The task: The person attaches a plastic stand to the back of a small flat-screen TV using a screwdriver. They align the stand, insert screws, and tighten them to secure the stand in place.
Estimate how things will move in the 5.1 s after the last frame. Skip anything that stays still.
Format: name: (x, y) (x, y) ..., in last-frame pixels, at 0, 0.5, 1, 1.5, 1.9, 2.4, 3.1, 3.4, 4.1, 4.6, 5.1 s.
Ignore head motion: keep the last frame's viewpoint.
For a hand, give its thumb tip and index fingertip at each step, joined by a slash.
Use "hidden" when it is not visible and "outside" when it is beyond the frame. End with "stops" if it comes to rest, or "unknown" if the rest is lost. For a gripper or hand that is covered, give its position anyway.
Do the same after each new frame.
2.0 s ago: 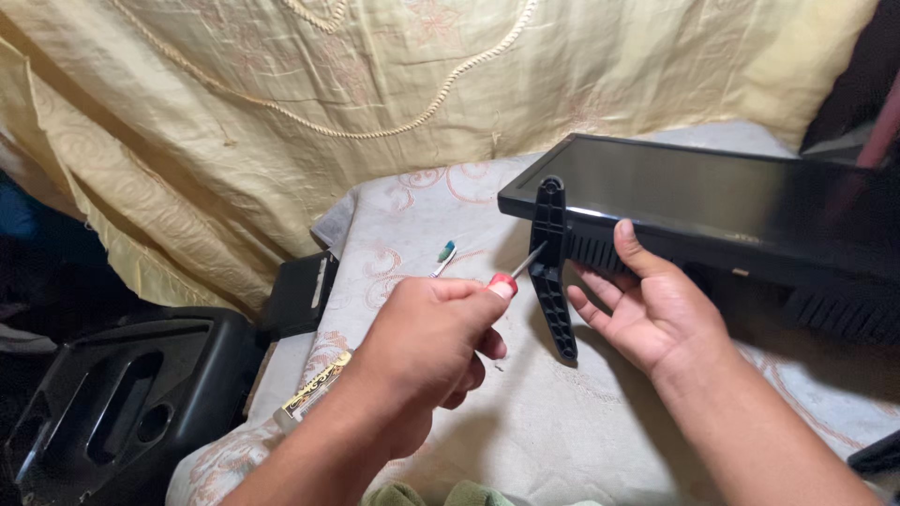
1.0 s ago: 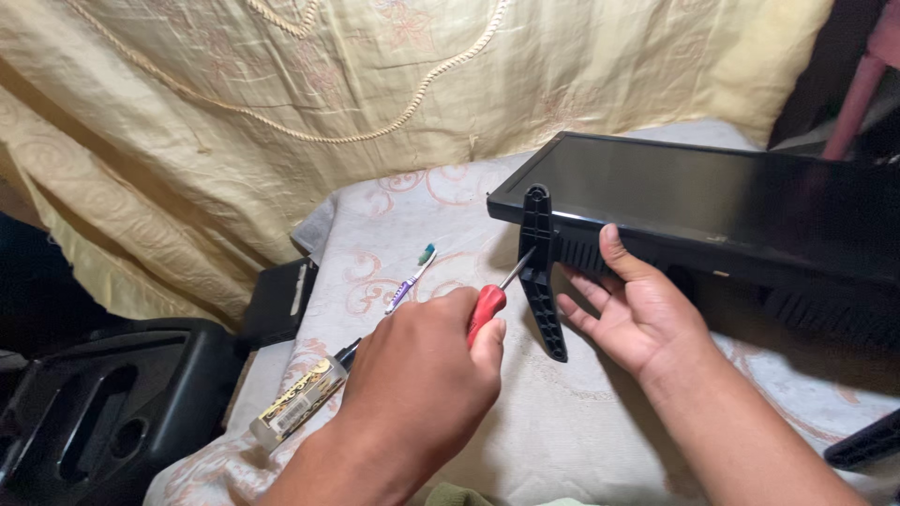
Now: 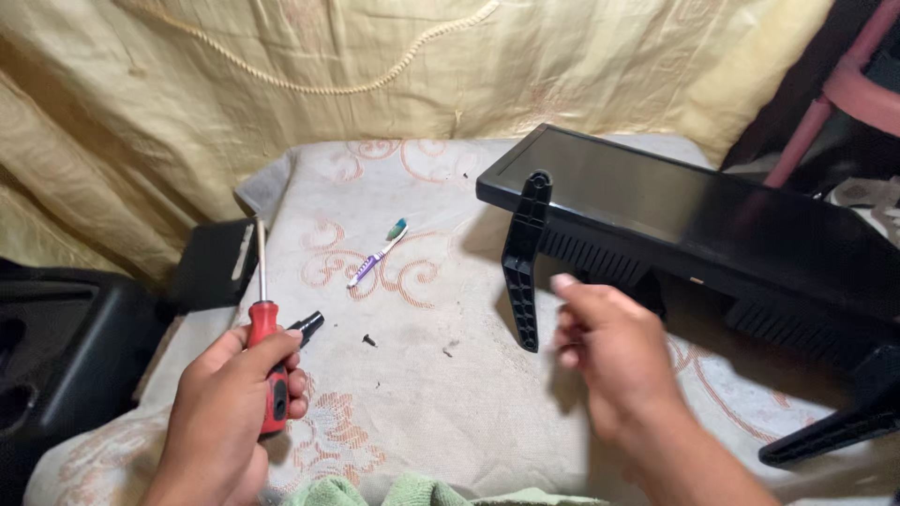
red-handled screwdriver: (263, 315) (200, 361) (245, 371) (298, 388) (386, 417) (435, 427) (453, 428) (444, 413) (462, 367) (474, 339) (479, 331)
small black screw: (368, 340) (368, 340) hidden hidden hidden (509, 306) (512, 308) (507, 295) (519, 271) (524, 259) (523, 261)
left hand: (289, 338)/(289, 341) (234, 374)/(237, 397) (271, 397)/(269, 393) (315, 419)/(303, 402) (388, 471)/(380, 423) (435, 479)/(420, 423) (431, 448)/(455, 456) (453, 457)/(446, 420) (458, 374)/(480, 380) (476, 345)/(496, 361) (484, 330)/(501, 355)
right hand: (558, 282)/(559, 308) (380, 353)/(372, 314) (363, 342)/(379, 347) (425, 324)/(413, 333) (481, 317)/(469, 323) (522, 295)/(501, 298) (527, 299)/(507, 299) (518, 287)/(501, 297) (527, 264)/(516, 273) (522, 268)/(509, 275) (522, 272)/(510, 280)

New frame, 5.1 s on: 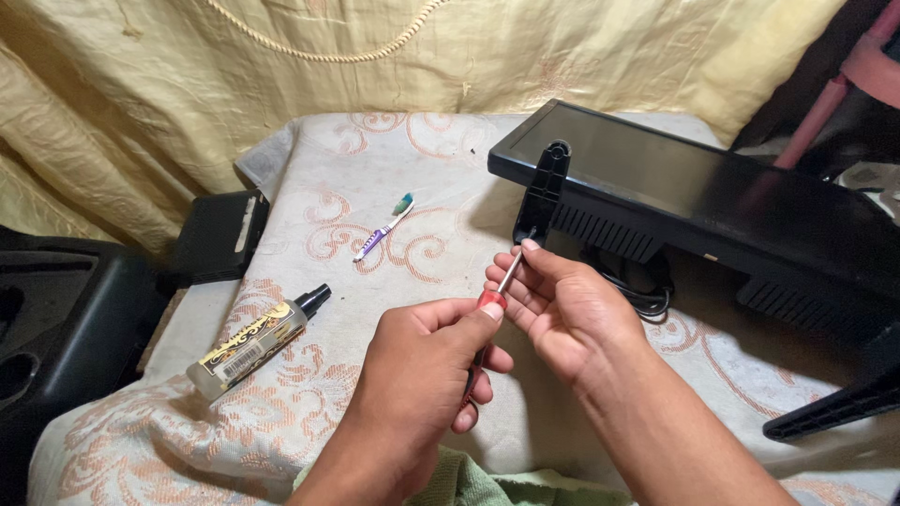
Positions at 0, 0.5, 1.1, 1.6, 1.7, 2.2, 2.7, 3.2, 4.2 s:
red-handled screwdriver: (492, 301) (489, 297) (470, 299) (479, 305) (481, 315) (482, 296) (472, 298) (471, 288) (476, 285)
left hand: (498, 299)/(514, 325) (494, 298)/(508, 329) (480, 298)/(440, 272) (461, 360)/(445, 327) (484, 388)/(438, 309) (408, 336)/(461, 350) (447, 382)/(407, 311) (440, 334)/(432, 313) (463, 354)/(435, 267)
right hand: (531, 244)/(518, 253) (525, 243)/(513, 254) (486, 269)/(470, 297) (494, 268)/(475, 288) (481, 267)/(475, 298) (501, 261)/(472, 277) (482, 266)/(468, 294) (494, 265)/(467, 294) (492, 261)/(479, 288)

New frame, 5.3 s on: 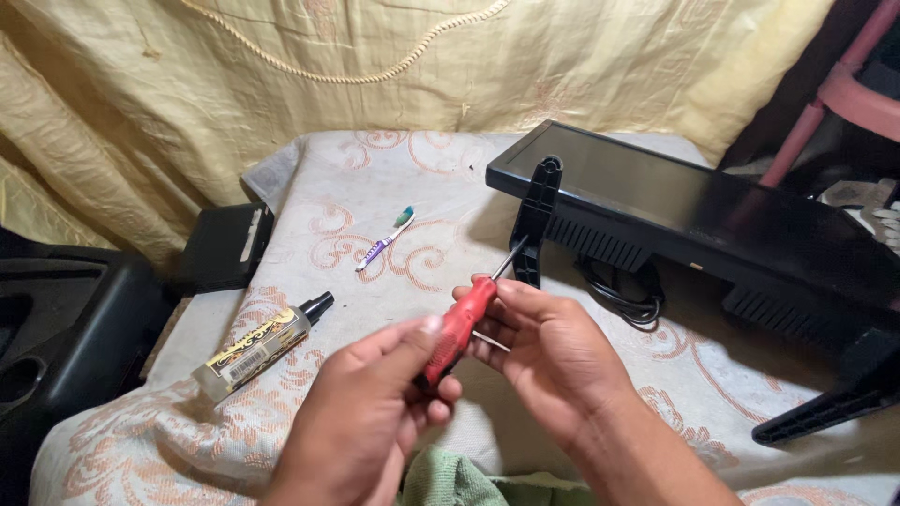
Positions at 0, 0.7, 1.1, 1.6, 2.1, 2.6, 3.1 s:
left hand: (431, 323)/(457, 326) (472, 351)/(468, 317) (465, 355)/(448, 297) (455, 287)/(477, 306) (479, 301)/(477, 352) (485, 304)/(468, 343) (470, 320)/(449, 310)
right hand: (506, 283)/(481, 287) (488, 277)/(468, 300) (511, 281)/(494, 297) (606, 262)/(594, 278) (671, 225)/(636, 250) (670, 221)/(635, 238) (672, 225)/(632, 248)

